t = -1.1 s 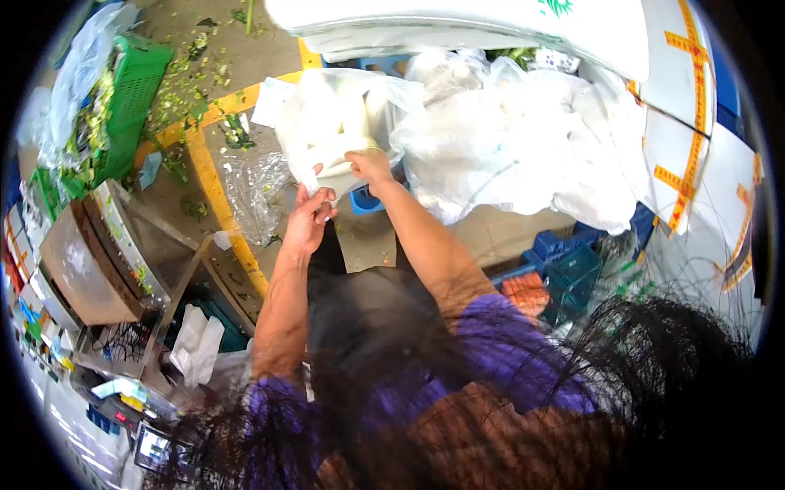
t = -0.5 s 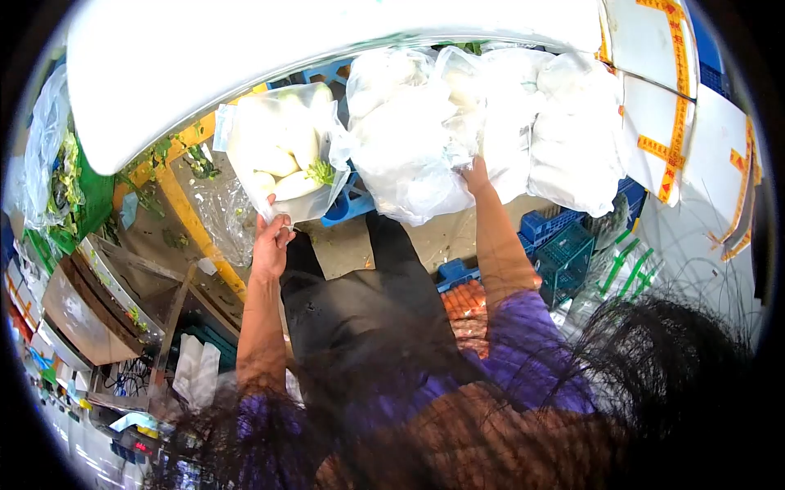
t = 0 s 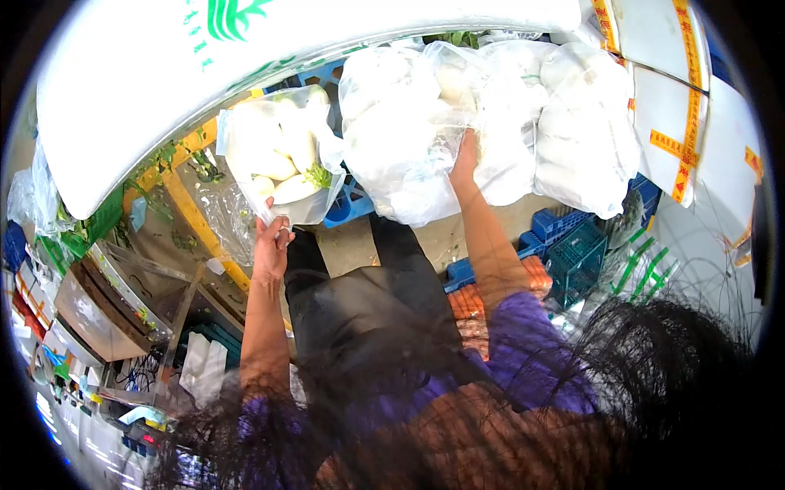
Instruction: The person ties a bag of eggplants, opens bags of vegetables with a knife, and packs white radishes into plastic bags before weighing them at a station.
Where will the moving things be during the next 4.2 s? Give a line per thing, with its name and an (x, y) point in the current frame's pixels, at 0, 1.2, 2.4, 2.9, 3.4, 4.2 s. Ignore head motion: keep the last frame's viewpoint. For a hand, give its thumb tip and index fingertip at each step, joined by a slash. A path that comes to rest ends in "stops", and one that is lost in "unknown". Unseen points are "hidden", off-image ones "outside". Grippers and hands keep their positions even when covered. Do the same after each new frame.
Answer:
translucent plastic bag of white radishes: (280, 152) (265, 168) (222, 201) (150, 295) (116, 484) (83, 447)
white radish with green top: (297, 187) (297, 187) (297, 187) (248, 236) (142, 410) hidden
white radish with green top: hidden (651, 273) (199, 233) (153, 310) (121, 482) (79, 441)
left hand: (281, 220)/(272, 201) (266, 232)/(258, 213) (206, 285)/(206, 264) (184, 350)/(178, 333) (131, 488)/(119, 475) (93, 459)/(87, 450)
right hand: (465, 130)/(460, 121) (682, 299)/(698, 281) (295, 142)/(306, 121) (160, 301)/(171, 291) unknown

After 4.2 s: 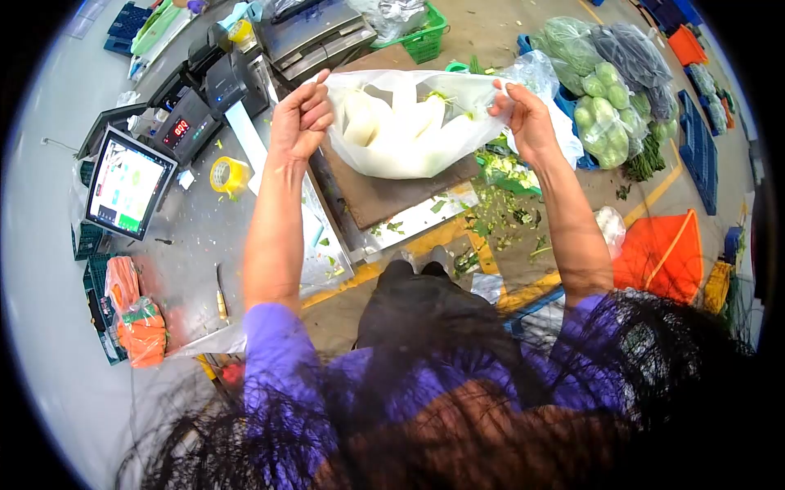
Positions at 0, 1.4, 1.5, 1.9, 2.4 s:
translucent plastic bag of white radishes: (405, 126) (348, 118) (362, 133) (382, 132) (458, 178)
white radish with green top: (404, 110) (350, 102) (357, 113) hidden hidden
left hand: (313, 82)/(331, 72) (273, 72)/(295, 66) (298, 95)/(313, 89) (341, 124)/(346, 120) (426, 200)/(428, 185)
right hand: (510, 87)/(496, 89) (509, 34)/(508, 38) (484, 69)/(481, 75) (446, 107)/(455, 104) (484, 357)/(483, 359)

